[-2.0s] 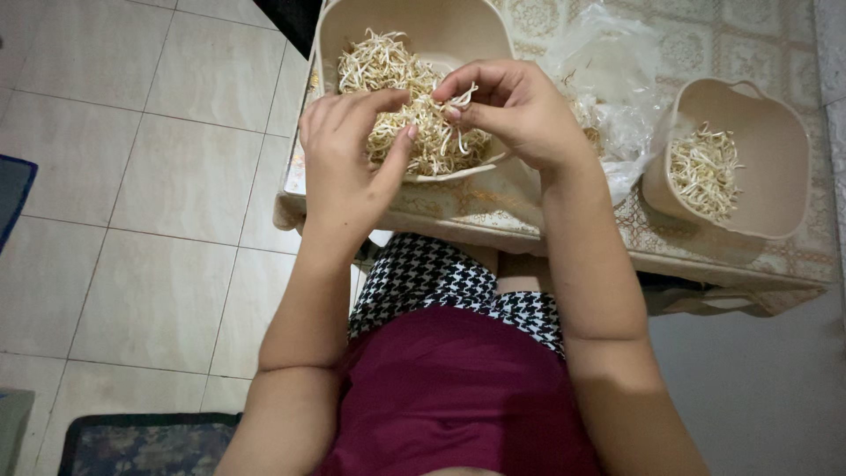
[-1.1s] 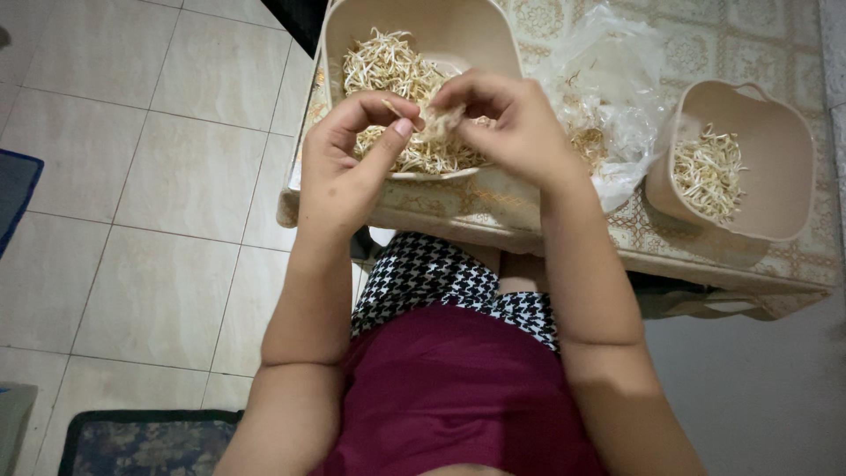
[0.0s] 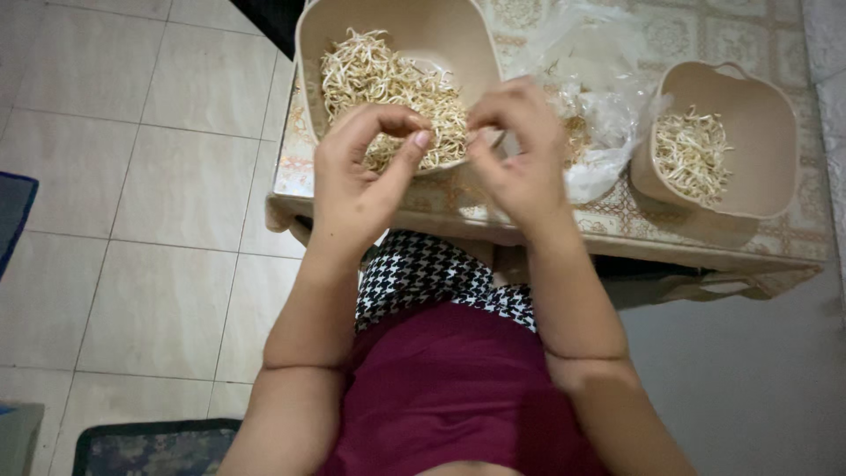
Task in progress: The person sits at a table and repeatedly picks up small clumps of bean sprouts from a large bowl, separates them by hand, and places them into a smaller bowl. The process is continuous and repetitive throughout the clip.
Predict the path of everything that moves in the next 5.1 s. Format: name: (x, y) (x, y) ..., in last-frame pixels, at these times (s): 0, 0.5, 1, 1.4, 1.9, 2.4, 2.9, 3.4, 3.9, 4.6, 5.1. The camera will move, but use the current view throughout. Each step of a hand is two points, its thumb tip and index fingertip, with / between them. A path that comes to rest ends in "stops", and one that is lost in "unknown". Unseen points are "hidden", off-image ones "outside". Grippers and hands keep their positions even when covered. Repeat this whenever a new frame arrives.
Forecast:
small clump of bean sprouts: (428, 132) (410, 134) (398, 128) (414, 124) (439, 115) (442, 125) (507, 127) hidden hidden hidden hidden
left hand: (425, 137)/(423, 128) (406, 139)/(399, 130) (391, 134)/(385, 118) (410, 129)/(405, 121) (433, 122)/(430, 106) (436, 127)/(436, 111) (498, 134)/(500, 121) (719, 150)/(728, 143) (670, 153)/(682, 134) (392, 123)/(399, 101) (398, 130)/(404, 105)
right hand: (478, 130)/(475, 128) (522, 141)/(526, 127) (430, 153)/(413, 146) (423, 136)/(421, 127) (452, 120)/(451, 109) (456, 124)/(461, 111) (587, 133)/(589, 128) (566, 147)/(590, 110) (564, 156)/(583, 135) (429, 137)/(448, 133) (433, 134)/(436, 125)

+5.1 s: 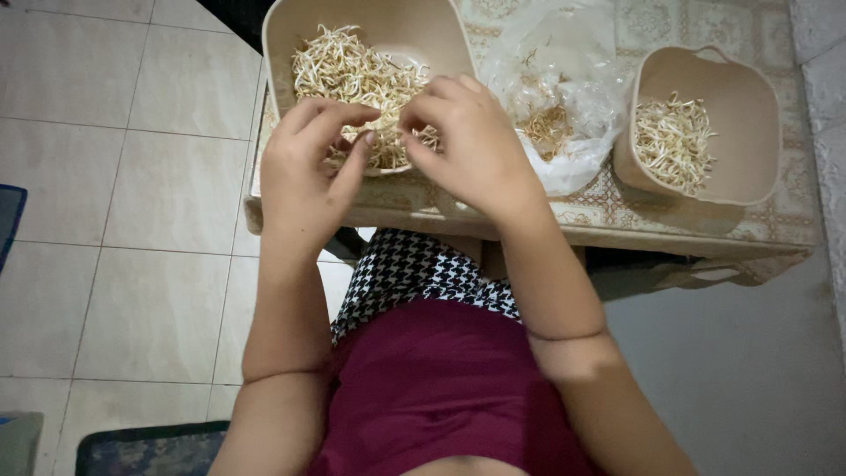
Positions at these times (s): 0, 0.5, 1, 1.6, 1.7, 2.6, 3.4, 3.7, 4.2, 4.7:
small clump of bean sprouts: hidden (401, 136) (397, 124) (395, 127) (397, 127) (407, 141) (506, 153) (507, 155) (521, 166) (521, 165)
left hand: (369, 137)/(373, 111) (393, 139)/(388, 128) (385, 132)/(380, 119) (391, 135)/(387, 120) (392, 136)/(388, 121) (415, 148)/(404, 141) (507, 170)/(511, 158) (512, 171)/(515, 160) (522, 178)/(527, 163) (525, 178)/(530, 166)
right hand: (407, 137)/(410, 128) (410, 144)/(417, 133) (434, 127)/(440, 123) (414, 141)/(406, 119) (409, 147)/(407, 125) (460, 130)/(470, 105) (517, 159)/(534, 127) (552, 164)/(561, 142) (539, 182)/(545, 172) (540, 181)/(548, 177)

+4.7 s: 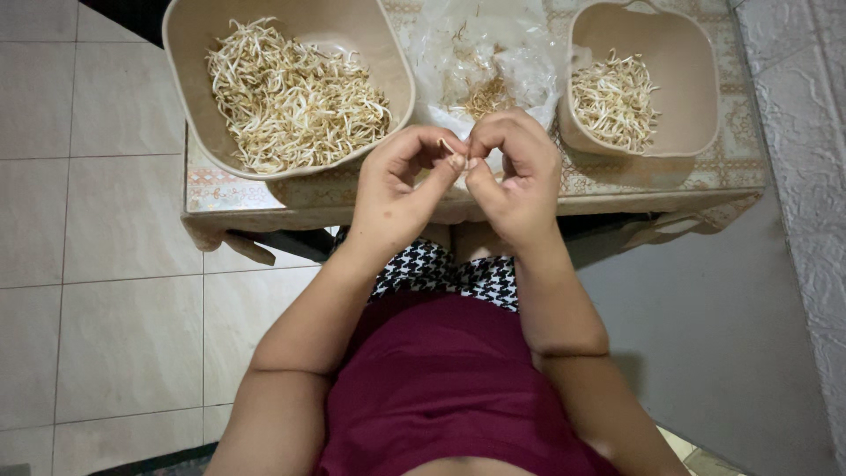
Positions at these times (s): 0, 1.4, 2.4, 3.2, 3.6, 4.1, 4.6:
small clump of bean sprouts: hidden hidden hidden (302, 140) (327, 136) (431, 150) (475, 157)
left hand: (457, 163)/(459, 149) (563, 117)/(565, 95) (262, 141)/(254, 121) (299, 150)/(281, 132) (320, 152)/(315, 137) (405, 140)/(424, 138) (457, 159)/(465, 162)
right hand: (473, 164)/(479, 158) (513, 128)/(524, 108) (316, 160)/(323, 143) (315, 144)/(314, 127) (373, 125)/(376, 111) (450, 170)/(460, 145) (481, 161)/(488, 145)

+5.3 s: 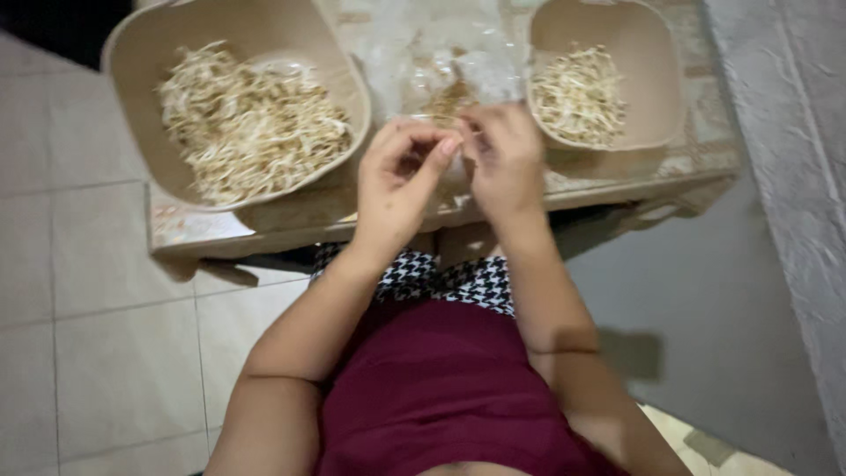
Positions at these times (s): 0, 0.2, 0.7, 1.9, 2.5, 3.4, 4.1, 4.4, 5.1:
small clump of bean sprouts: (457, 134) (560, 111) hidden hidden hidden hidden hidden hidden hidden
left hand: (451, 147)/(451, 140) (551, 116)/(549, 101) (557, 119)/(578, 81) (239, 162)/(231, 149) (238, 163)/(221, 144) (424, 144)/(419, 131) (579, 112)/(569, 102) (511, 126)/(503, 110) (232, 157)/(217, 150)
right hand: (464, 126)/(466, 113) (457, 128)/(471, 96) (458, 133)/(472, 97) (311, 115)/(302, 109) (304, 116)/(308, 107) (459, 113)/(464, 100) (447, 138)/(467, 94) (438, 138)/(445, 114) (311, 100)/(306, 93)

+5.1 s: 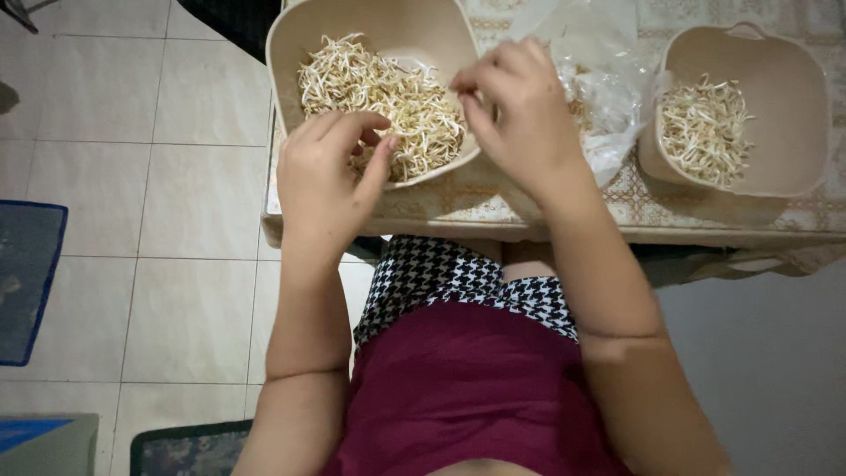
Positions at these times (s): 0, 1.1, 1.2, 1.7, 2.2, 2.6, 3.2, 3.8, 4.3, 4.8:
small clump of bean sprouts: hidden (442, 119) (445, 122) (434, 127) (427, 100) (422, 81) (513, 133) (581, 147) (578, 152) (577, 154)
left hand: (395, 139)/(382, 129) (392, 137)/(380, 114) (395, 135)/(382, 107) (423, 136)/(422, 123) (423, 105)/(425, 91) (419, 96)/(418, 86) (497, 136)/(509, 130) (564, 152)/(568, 147) (562, 160)/(571, 152) (561, 156)/(572, 157)
right hand: (467, 98)/(464, 91) (451, 118)/(455, 110) (453, 123)/(454, 116) (450, 134)/(453, 120) (431, 149)/(443, 128) (458, 145)/(465, 135) (531, 160)/(550, 150) (594, 165)/(614, 163) (580, 167)/(592, 154) (582, 173)/(593, 162)

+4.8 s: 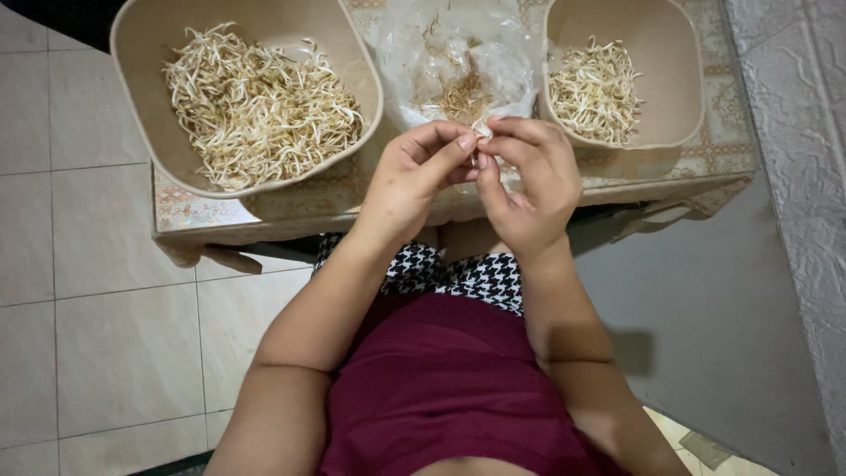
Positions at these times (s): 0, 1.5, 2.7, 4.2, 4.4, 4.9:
small clump of bean sprouts: (477, 138) (503, 136) (456, 132) (438, 141) (455, 127) hidden
left hand: (464, 140)/(476, 139) (497, 146)/(494, 144) (453, 147)/(451, 149) (438, 150)/(436, 145) (455, 139)/(453, 131) (631, 98)/(632, 87)
right hand: (484, 156)/(490, 144) (511, 148)/(522, 135) (479, 114)/(488, 103) (469, 120)/(476, 106) (491, 150)/(484, 126) (490, 166)/(509, 126)

